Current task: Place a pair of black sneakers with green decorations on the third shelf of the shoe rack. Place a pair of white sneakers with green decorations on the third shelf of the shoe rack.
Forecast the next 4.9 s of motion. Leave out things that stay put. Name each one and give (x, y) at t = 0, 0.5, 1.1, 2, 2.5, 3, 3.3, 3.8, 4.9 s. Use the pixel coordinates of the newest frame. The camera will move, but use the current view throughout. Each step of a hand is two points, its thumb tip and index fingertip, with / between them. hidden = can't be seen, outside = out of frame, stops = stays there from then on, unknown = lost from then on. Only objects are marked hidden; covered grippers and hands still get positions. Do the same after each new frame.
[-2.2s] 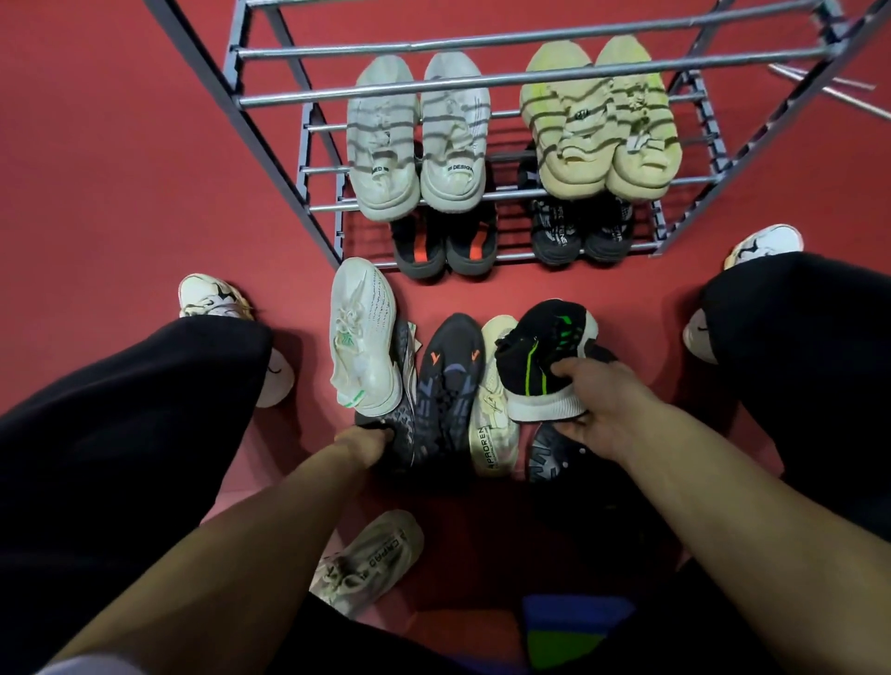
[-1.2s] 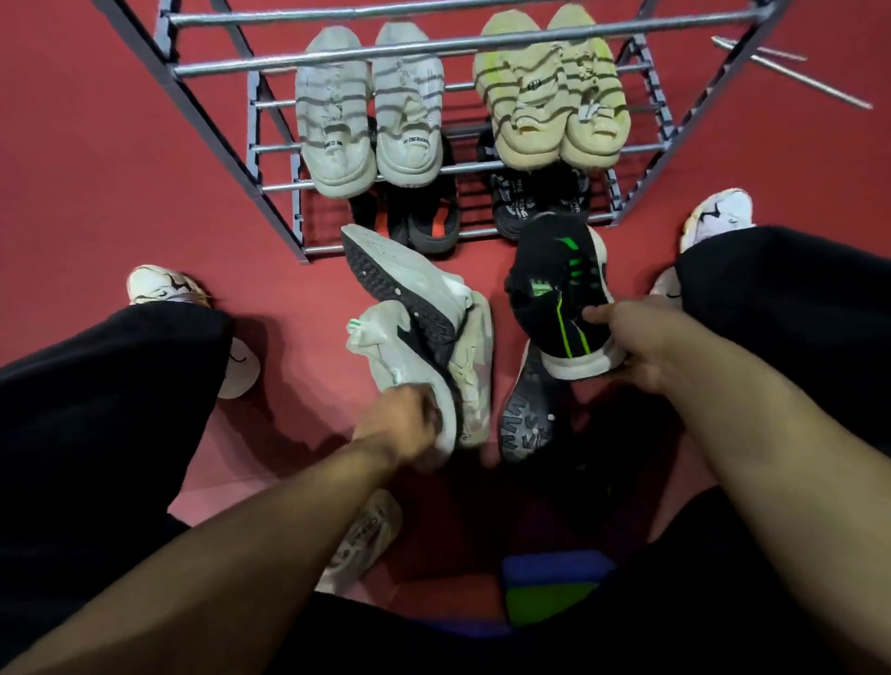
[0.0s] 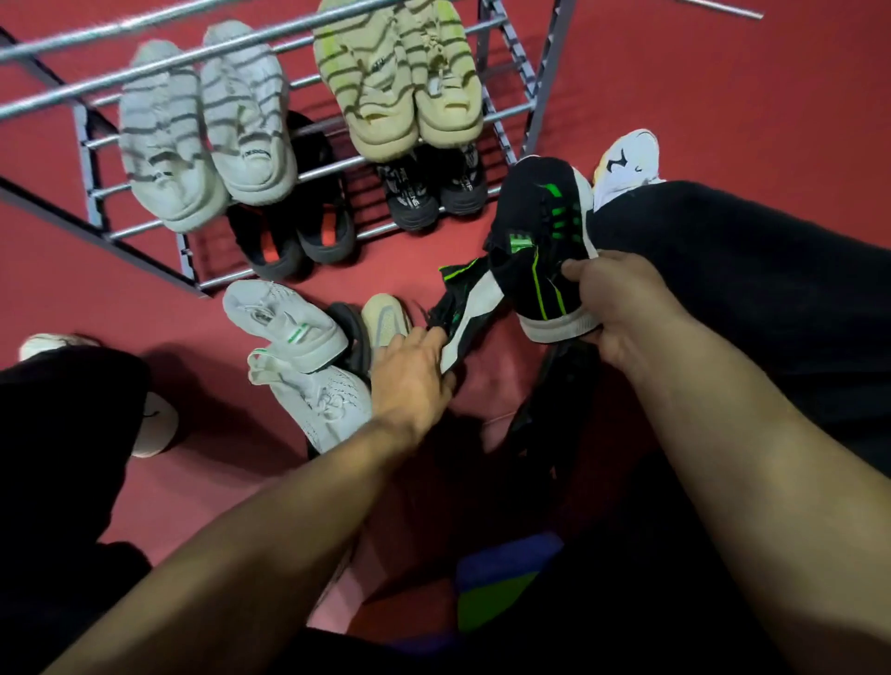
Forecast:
black sneaker with green stripes: (543, 248) (555, 210) (436, 290) (362, 301) (277, 208) outside outside stops
black sneaker with green stripes: (466, 313) (414, 304) (304, 345) (201, 331) (66, 263) outside outside outside outside
left hand: (452, 371)/(440, 346) (388, 347)/(376, 325) (227, 346)/(172, 369) (219, 391)/(232, 383) (104, 356)/(121, 338) outside outside outside (241, 404)/(229, 352)
right hand: (555, 265)/(557, 252) (562, 221)/(545, 220) (463, 317)/(451, 315) (408, 363)/(381, 319) (351, 282)/(323, 216) (154, 2)/outside outside (203, 93)/(191, 69) (336, 396)/(335, 368)

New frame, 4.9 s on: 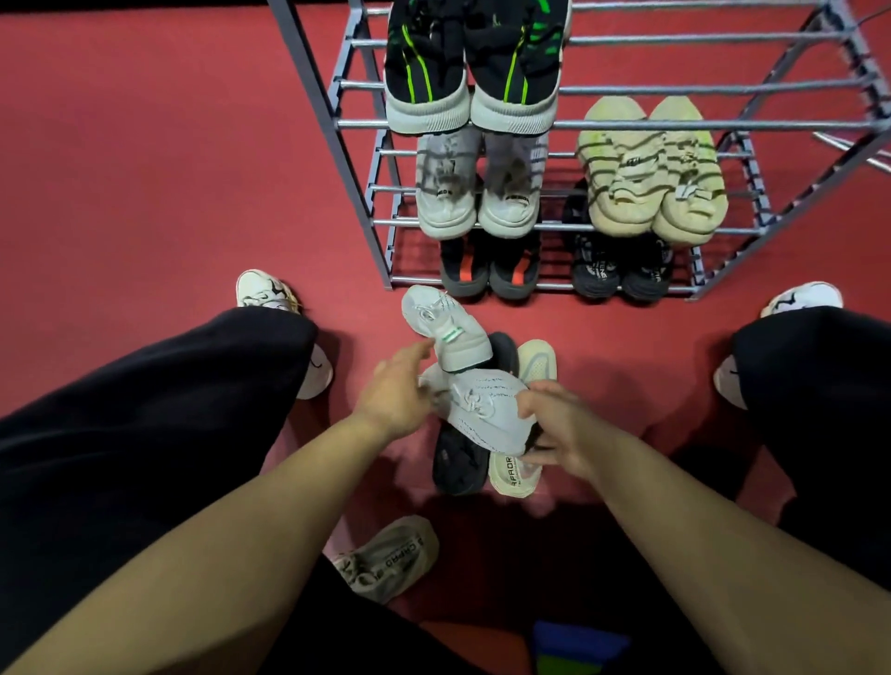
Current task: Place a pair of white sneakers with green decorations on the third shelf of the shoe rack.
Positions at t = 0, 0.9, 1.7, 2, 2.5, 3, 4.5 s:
white sneaker with green heel mark: (482, 406) (450, 383) (357, 356) (375, 334) (387, 329) (559, 321) (665, 34)
white sneaker with green heel mark: (445, 327) (445, 327) (425, 349) (430, 348) (462, 339) (703, 304) (747, 40)
left hand: (430, 388)/(433, 343) (439, 342)/(448, 364) (361, 384)/(368, 381) (372, 370)/(372, 371) (380, 373)/(387, 361) (540, 421)/(559, 407) (688, 41)/(625, 110)
right hand: (515, 415)/(511, 390) (463, 403)/(463, 389) (439, 369)/(454, 383) (449, 380)/(459, 386) (486, 357)/(479, 360) (740, 383)/(732, 361) (812, 44)/(779, 79)

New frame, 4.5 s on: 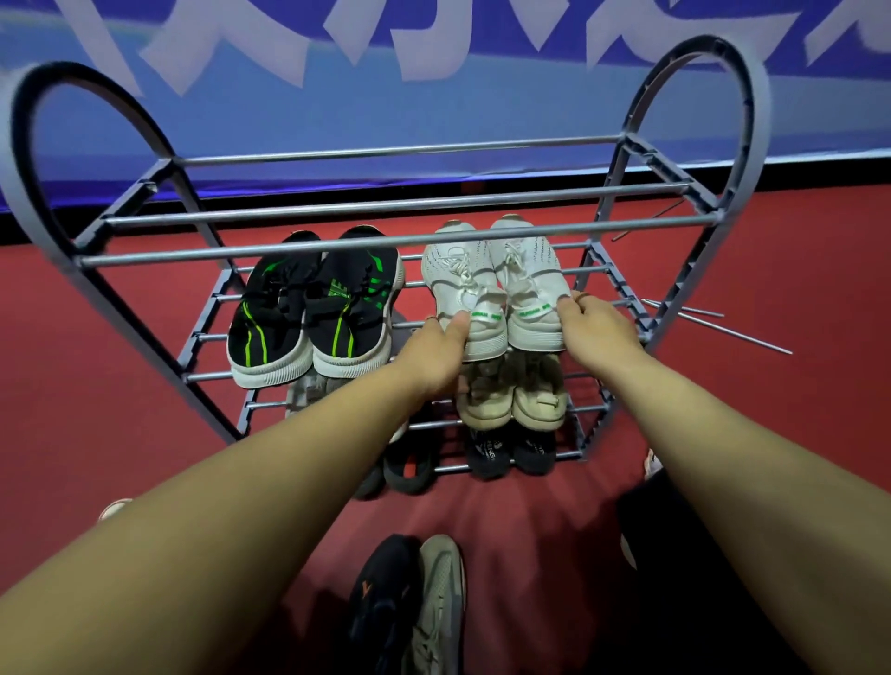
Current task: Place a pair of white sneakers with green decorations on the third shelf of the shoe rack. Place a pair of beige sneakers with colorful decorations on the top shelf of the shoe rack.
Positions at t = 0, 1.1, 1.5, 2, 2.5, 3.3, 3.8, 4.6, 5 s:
white sneaker with green heel mark: (465, 290) hidden hidden hidden (467, 322) stops
white sneaker with green heel mark: (532, 284) hidden hidden hidden (535, 339) stops
beige sneaker with colorful panels: (439, 605) (439, 605) (436, 632) (440, 632) (455, 577) (539, 563) (546, 643) (535, 631) (511, 578)
beige sneaker with colorful panels: outside outside outside outside (231, 652) (452, 668) (465, 624) (468, 616) (428, 572)
left hand: (473, 304)/(452, 339) outside outside outside (194, 568)/(182, 556) (470, 642)/(477, 651) outside (479, 667)/outside (421, 580)/(423, 597)
right hand: (568, 295)/(561, 310) outside outside outside/(456, 654) (473, 588)/(475, 604) (490, 625)/(494, 625) outside outside (535, 603)/(518, 643)

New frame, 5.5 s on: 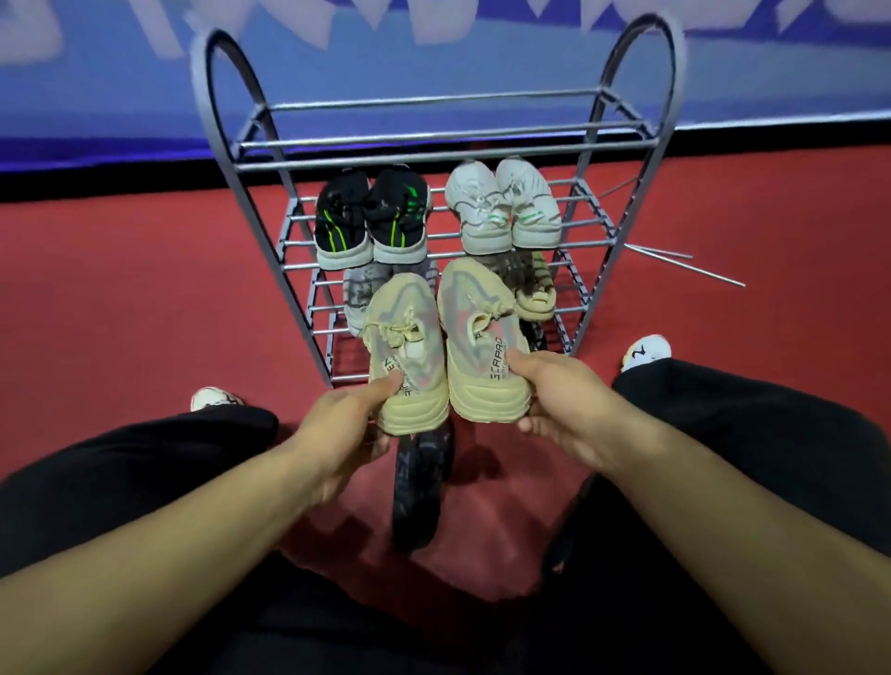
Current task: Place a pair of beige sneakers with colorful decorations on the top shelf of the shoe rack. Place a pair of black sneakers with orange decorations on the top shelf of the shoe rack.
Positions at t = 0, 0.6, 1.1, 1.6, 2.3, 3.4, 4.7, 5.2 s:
beige sneaker with colorful panels: (483, 338) (408, 119) (392, 127) (391, 126) (385, 120) stops
beige sneaker with colorful panels: (405, 352) (314, 120) (321, 120) (321, 118) (317, 125) stops
black sneaker with orange marks: (422, 484) (422, 484) (422, 484) (422, 484) (422, 484) (422, 464) (451, 454) (440, 414)
black sneaker with orange marks: (571, 543) hidden hidden hidden hidden (525, 428) (495, 437) (486, 395)
left hand: (406, 375)/(408, 394) (292, 112)/(298, 125) (300, 121)/(316, 129) (281, 90)/(285, 130) (432, 394)/(434, 407) (404, 511)/(397, 493) (432, 488)/(428, 489) (432, 428)/(434, 435)
right hand: (505, 351)/(491, 371) (428, 87)/(429, 122) (409, 124)/(402, 137) (398, 94)/(418, 121) (515, 409)/(522, 408) (528, 456)/(515, 475) (493, 483)/(502, 488) (491, 410)/(500, 424)

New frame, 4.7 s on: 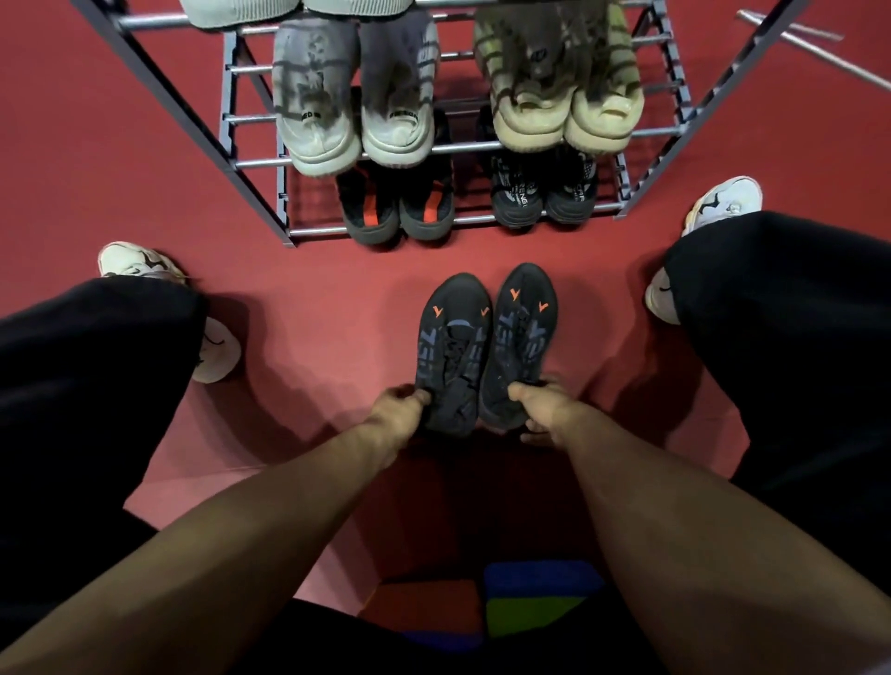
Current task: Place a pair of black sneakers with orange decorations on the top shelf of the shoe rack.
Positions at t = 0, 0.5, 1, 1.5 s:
black sneaker with orange marks: (518, 345) (518, 312) (726, 215) hidden
left hand: (426, 395)/(423, 391) (426, 335)/(429, 345) (431, 294)/(427, 298) unknown
right hand: (505, 387)/(517, 390) (518, 316)/(530, 338) (722, 299)/(712, 326) unknown

